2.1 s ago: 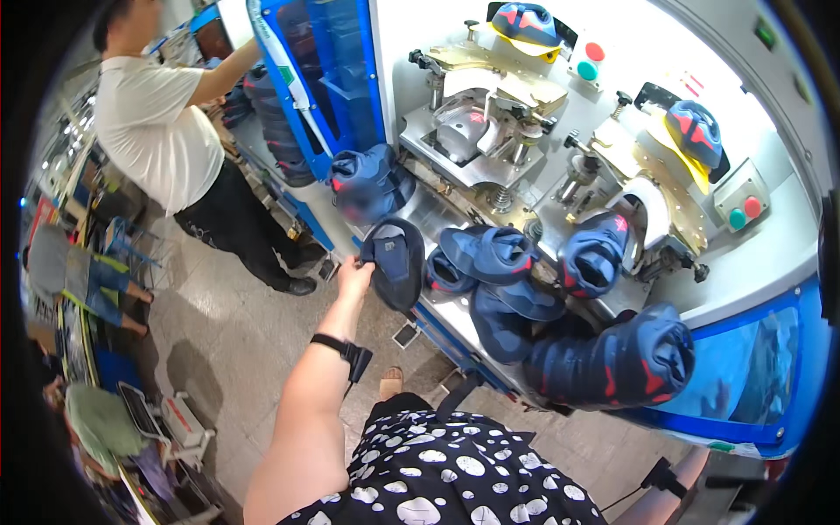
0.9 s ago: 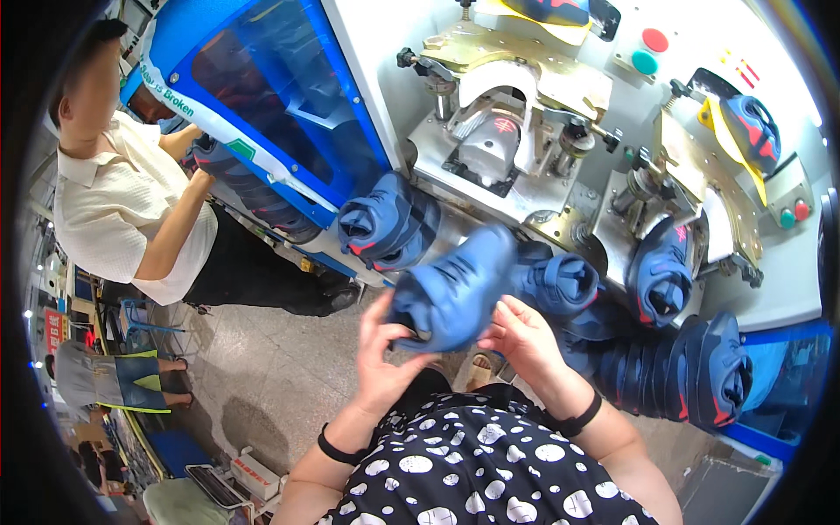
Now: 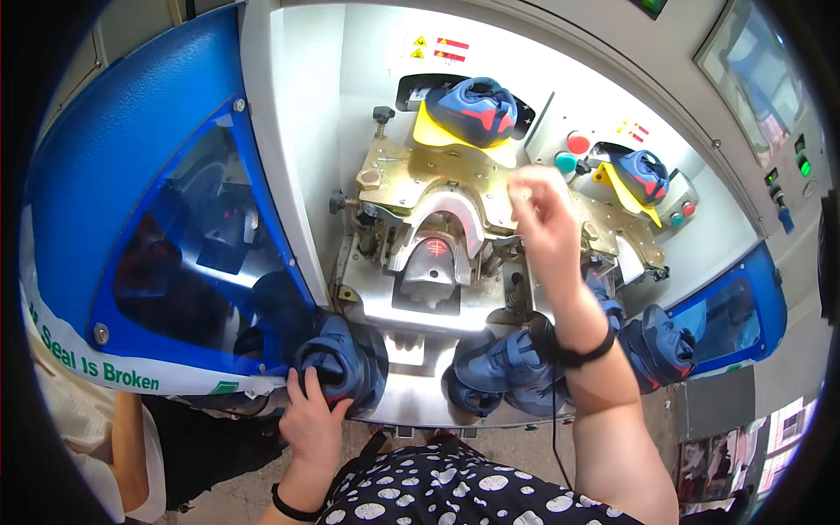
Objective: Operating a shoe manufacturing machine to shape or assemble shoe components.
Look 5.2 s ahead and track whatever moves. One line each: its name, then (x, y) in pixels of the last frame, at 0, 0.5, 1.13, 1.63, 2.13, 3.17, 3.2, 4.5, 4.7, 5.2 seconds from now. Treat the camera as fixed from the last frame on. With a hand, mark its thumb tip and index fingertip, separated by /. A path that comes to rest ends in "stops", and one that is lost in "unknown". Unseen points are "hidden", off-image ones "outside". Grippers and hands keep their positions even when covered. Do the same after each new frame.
blue shoe upper with red heel trim: (472, 110) (450, 245) (431, 281) (431, 278) (427, 282) (426, 292) (426, 291) (428, 290) (430, 291) (435, 294)
blue shoe upper with red heel trim: (505, 361) (505, 361) (505, 361) (505, 361) (505, 361) (501, 356) (500, 357) (474, 101) stops
left hand: (348, 405)/(312, 375) (397, 364)/(420, 353) (397, 311)/(419, 321) (398, 309)/(419, 321) (394, 321)/(411, 330) (383, 323)/(399, 331) (382, 323)/(398, 330) (398, 324)/(410, 331) (397, 326)/(408, 337) (385, 325)/(400, 331)
right hand: (510, 194)/(511, 185) (454, 329)/(459, 315) (423, 334)/(432, 320) (428, 324)/(444, 299) (409, 324)/(429, 276) (549, 368)/(545, 359) (547, 367)/(544, 359) (479, 128)/(481, 90) (475, 135)/(494, 95) (532, 214)/(548, 194)

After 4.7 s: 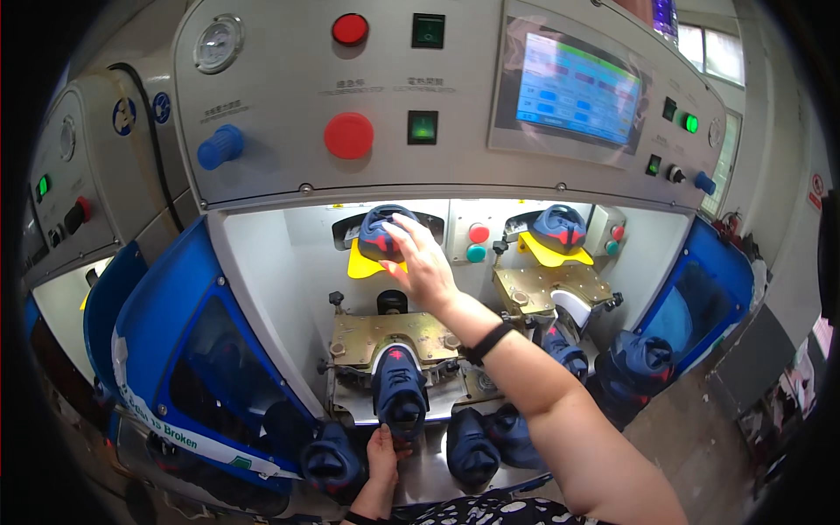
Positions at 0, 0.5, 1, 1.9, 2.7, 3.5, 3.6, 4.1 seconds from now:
blue shoe upper with red heel trim: (558, 227) (558, 227) (564, 240) (472, 440) hidden (480, 457) (500, 450) (546, 397)
blue shoe upper with red heel trim: (564, 354) (564, 354) (564, 354) (560, 359) (424, 446) (338, 454) stops
left hand: (384, 424)/(398, 432) (373, 424)/(389, 428) (426, 439)/(449, 454) (462, 463)/(461, 446) (461, 466)/(447, 439) (442, 483)/(439, 450) (463, 488)/(467, 463) (526, 433)/(527, 427)
right hand: (390, 263)/(391, 229) (459, 307)/(467, 286) (562, 262)/(572, 255) (568, 403)/(581, 383) (488, 488)/(475, 462) (387, 501)/(365, 479) (448, 480)/(446, 459) (529, 457)/(557, 417)

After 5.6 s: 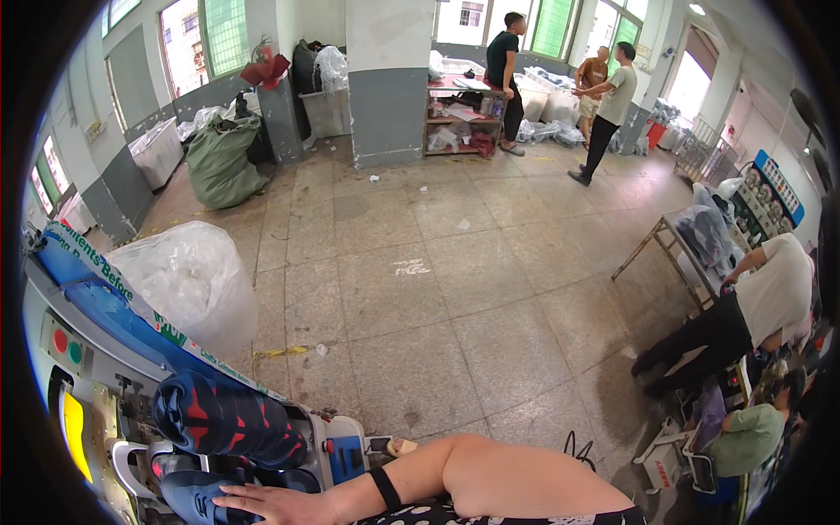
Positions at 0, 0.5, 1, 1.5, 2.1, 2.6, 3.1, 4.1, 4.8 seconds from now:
blue shoe upper with red heel trim: (207, 499) (207, 500) (223, 508) (216, 505) (205, 512) (179, 489) (176, 486) (184, 484) (186, 486)
left hand: outside/(239, 524) outside/(234, 514) outside/(230, 521) outside/(231, 512) (243, 520)/(235, 503) (202, 502)/(203, 488) (198, 502)/(204, 490) (200, 503)/(208, 488) (223, 505)/(231, 493)

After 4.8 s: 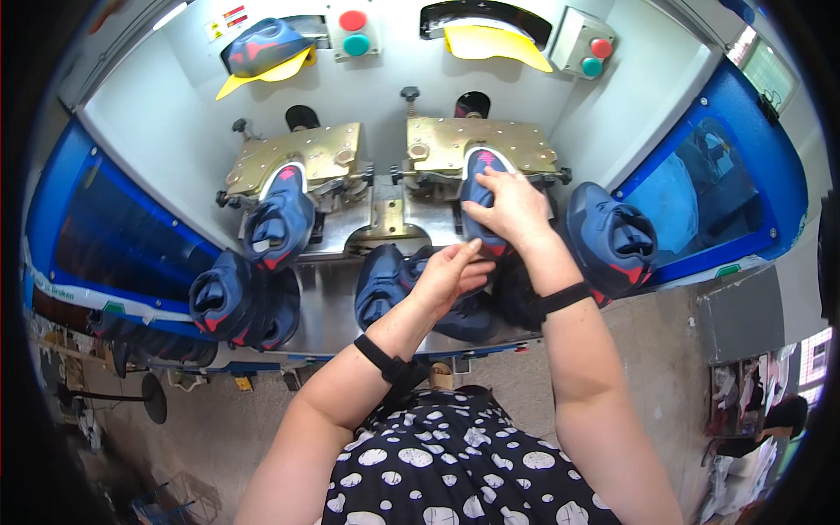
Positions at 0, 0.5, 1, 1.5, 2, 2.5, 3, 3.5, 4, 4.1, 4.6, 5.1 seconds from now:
blue shoe upper with red heel trim: (280, 218) (280, 218) (280, 218) (280, 218) (280, 218) (280, 218) (290, 230) (345, 307) (314, 311) (293, 303) (204, 285) (219, 290)
blue shoe upper with red heel trim: (381, 286) (381, 293) (433, 130) (493, 26) stops
left hand: (473, 244)/(480, 251) (331, 306)/(332, 317) (345, 323)/(341, 328) (343, 322)/(339, 328) (341, 322)/(336, 328) (334, 317)/(327, 322) (296, 271)/(273, 256) (335, 321)/(322, 304) (251, 299)/(280, 298) (219, 320)/(242, 298) (198, 309)/(161, 295) (223, 318)/(195, 295)
right hand: (471, 208)/(483, 179) (376, 344)/(383, 331) (439, 207)/(479, 177) (525, 33)/(559, 16) (578, 77)/(590, 72) (376, 340)/(377, 335) (386, 387)/(379, 383) (377, 370)/(382, 376) (330, 334)/(321, 331) (306, 317)/(302, 325) (263, 280)/(265, 284) (298, 313)/(303, 321)

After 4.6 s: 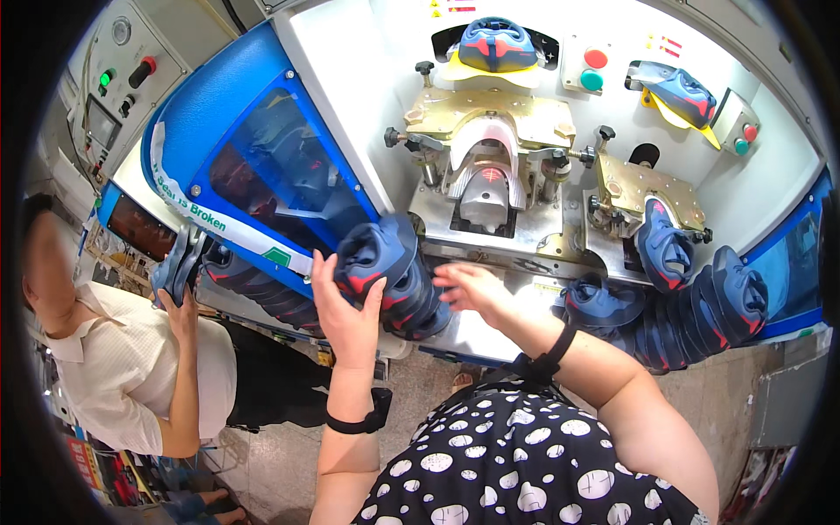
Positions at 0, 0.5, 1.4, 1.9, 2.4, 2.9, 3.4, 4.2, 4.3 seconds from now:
blue shoe upper with red heel trim: (496, 46) (496, 46) (496, 46) (494, 90) (485, 202) (483, 202) (484, 201) (481, 209) (482, 211)
left hand: (382, 282)/(337, 257) (395, 297)/(371, 267) (420, 303)/(402, 282) (462, 277)/(469, 270) (463, 233)/(481, 239) (460, 227)/(477, 238) (460, 237)/(477, 239) (448, 248)/(469, 253) (447, 247)/(468, 253)
right hand: (448, 269)/(439, 274) (446, 308)/(445, 317) (476, 193)/(479, 192) (492, 144)/(498, 133) (475, 241)/(490, 231) (469, 239)/(486, 229) (454, 230)/(475, 188) (467, 268)/(487, 224) (476, 274)/(495, 233)

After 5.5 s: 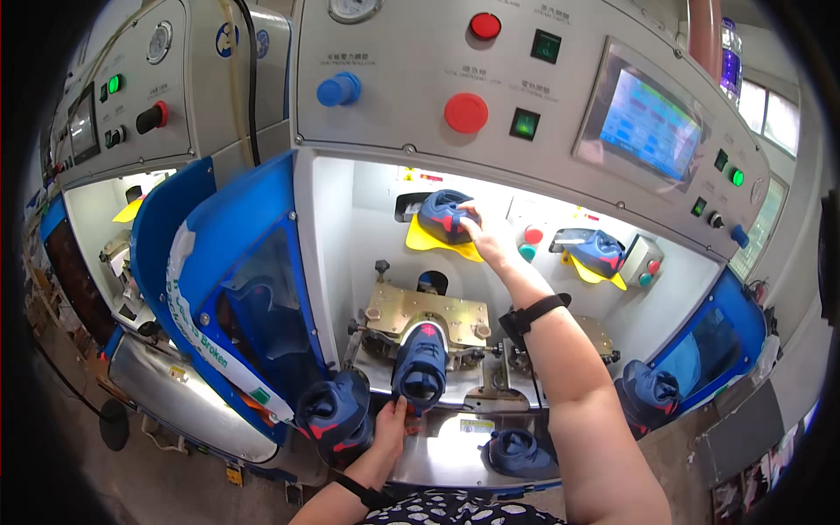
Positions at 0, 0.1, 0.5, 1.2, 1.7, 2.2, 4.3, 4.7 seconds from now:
blue shoe upper with red heel trim: (520, 454) (520, 454) (520, 454) (520, 454) (513, 452) (459, 442) (465, 447) (465, 447)
left hand: (401, 397)/(410, 403) (401, 397)/(411, 404) (401, 399)/(410, 404) (387, 393)/(401, 401) (411, 422)/(417, 438) (446, 464)/(433, 436) (432, 460)/(424, 467) (432, 461)/(425, 468)
right hand: (457, 218)/(459, 206) (464, 225)/(468, 209) (502, 292)/(504, 284) (479, 475)/(482, 476) (483, 462)/(492, 449) (500, 466)/(500, 464) (512, 473)/(514, 474) (511, 474)/(508, 465)

